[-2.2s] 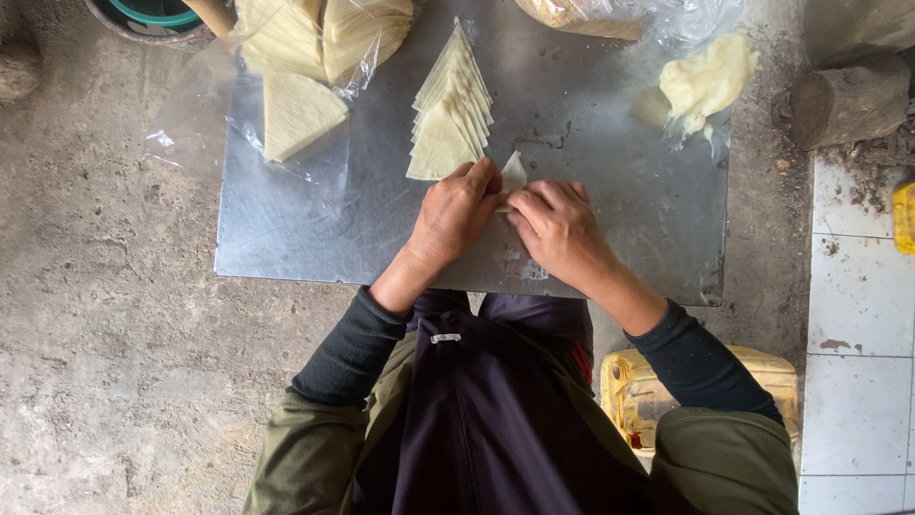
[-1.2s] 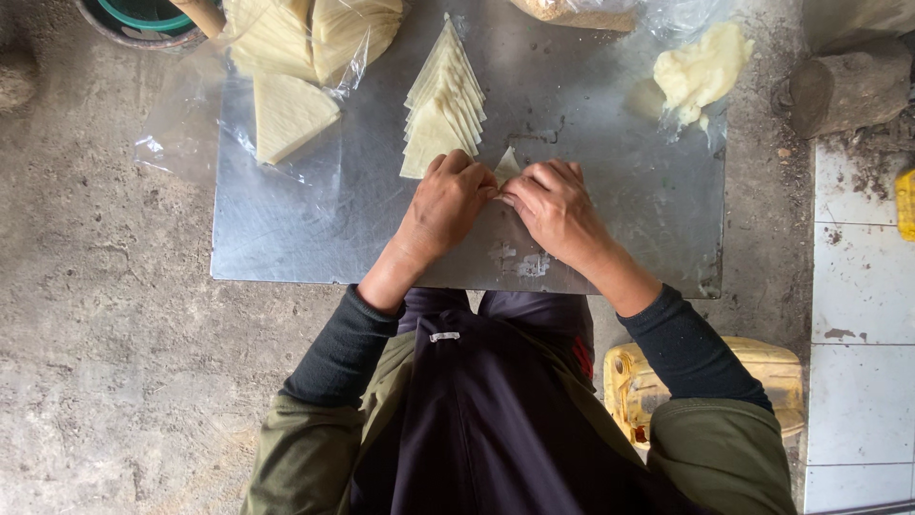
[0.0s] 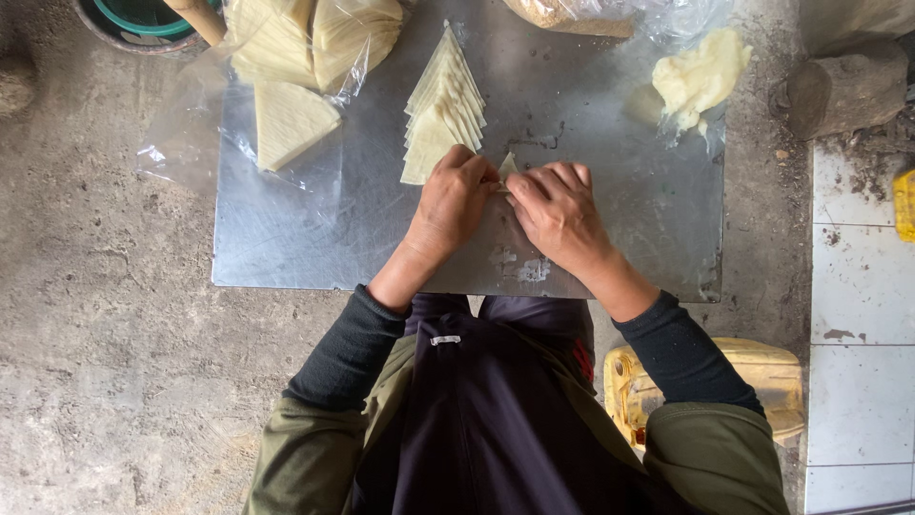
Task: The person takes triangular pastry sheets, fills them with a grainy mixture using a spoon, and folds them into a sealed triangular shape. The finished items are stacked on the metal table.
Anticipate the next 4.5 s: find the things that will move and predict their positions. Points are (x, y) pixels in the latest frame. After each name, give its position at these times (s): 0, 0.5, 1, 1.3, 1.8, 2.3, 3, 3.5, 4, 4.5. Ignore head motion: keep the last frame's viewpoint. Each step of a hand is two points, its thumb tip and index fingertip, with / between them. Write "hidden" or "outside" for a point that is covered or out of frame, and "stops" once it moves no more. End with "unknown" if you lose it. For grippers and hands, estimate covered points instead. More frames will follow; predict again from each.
triangular pastry sheet: (505, 176) (505, 208) (505, 187) (501, 185) (502, 169) hidden hidden hidden hidden hidden
triangular pastry sheet: hidden hidden hidden hidden hidden hidden (490, 94) (514, 187) (506, 205) (500, 204)
left hand: (493, 185)/(489, 176) (493, 218)/(491, 208) (446, 184)/(445, 165) (420, 188)/(414, 170) (415, 179)/(403, 174) (421, 175)/(407, 175) (428, 175)/(423, 170) (456, 210)/(453, 197) (480, 214)/(469, 205) (473, 214)/(464, 208)
right hand: (510, 195)/(512, 183) (512, 229)/(513, 212) (543, 187)/(514, 142) (542, 199)/(515, 179) (510, 170)/(511, 162) (410, 45)/(415, 10) (498, 82)/(497, 78) (508, 214)/(505, 202) (633, 71)/(660, 42) outside

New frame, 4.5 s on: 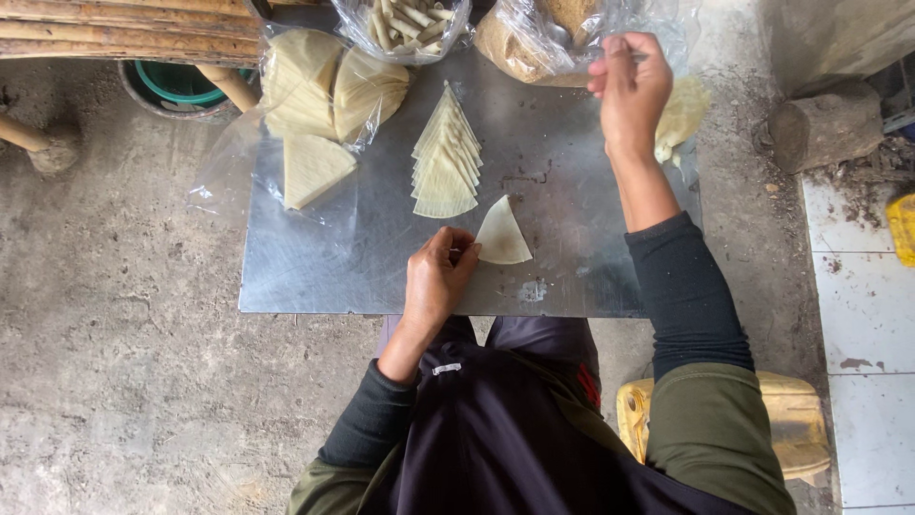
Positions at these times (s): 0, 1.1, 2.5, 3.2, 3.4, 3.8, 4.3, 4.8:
metal spoon: (575, 44) (603, 39) (541, 244) (548, 241) (558, 230) (629, 93) (619, 48) hidden
right hand: (615, 40)/(606, 43) (650, 33)/(642, 36) (595, 266)/(583, 257) (603, 262)/(592, 254) (619, 242)/(610, 238) (709, 96)/(703, 94) (618, 80)/(659, 44) (531, 264)/(531, 254)

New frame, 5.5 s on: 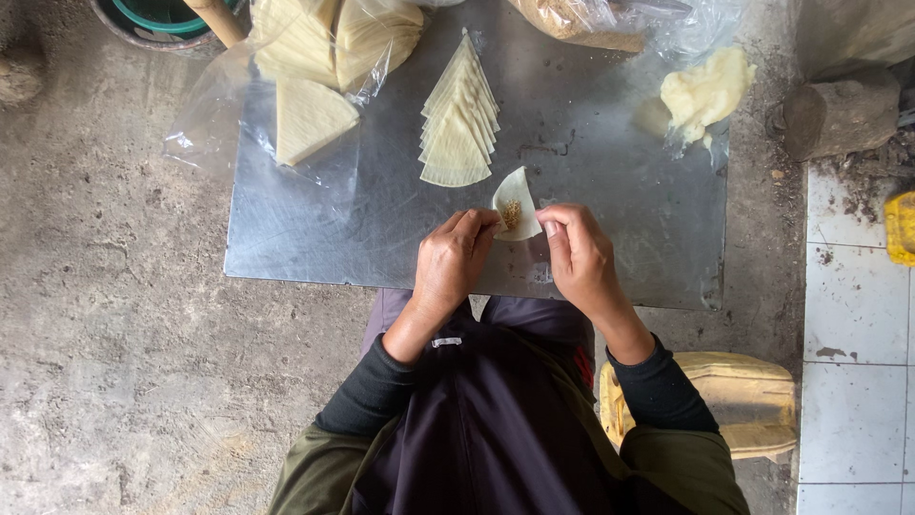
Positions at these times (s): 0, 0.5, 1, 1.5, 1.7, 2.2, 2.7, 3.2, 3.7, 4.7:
left hand: (496, 227)/(493, 217) (504, 226)/(500, 217) (502, 235)/(506, 222) (499, 237)/(503, 218) (501, 239)/(503, 226) (503, 214)/(498, 202) (503, 229)/(500, 219) (500, 220)/(499, 210) (500, 208)/(494, 198) (496, 220)/(498, 212)
right hand: (548, 222)/(545, 215) (523, 227)/(528, 214) (522, 247)/(519, 228) (518, 237)/(519, 222) (520, 235)/(519, 224) (519, 223)/(523, 214) (512, 229)/(518, 225) (507, 226)/(516, 220) (511, 218)/(519, 212) (517, 231)/(523, 214)

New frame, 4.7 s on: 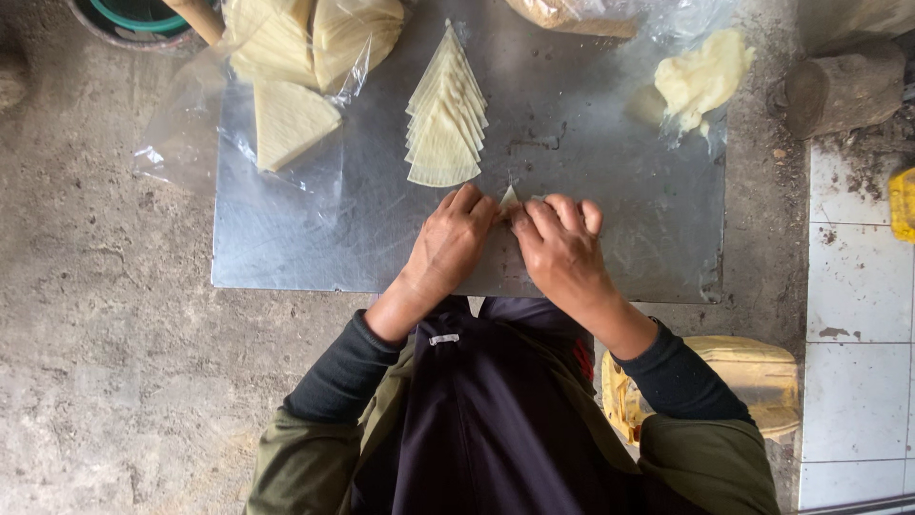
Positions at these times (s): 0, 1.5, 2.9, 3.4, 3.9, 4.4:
metal spoon: hidden outside outside (623, 85) (554, 227) (541, 237)
left hand: (489, 216)/(491, 207) (425, 175)/(414, 171) (473, 221)/(468, 212) (472, 224)/(465, 214) stops
right hand: (511, 226)/(516, 208) outside outside (712, 114)/(705, 108) (612, 249)/(602, 237) (581, 287)/(580, 274)

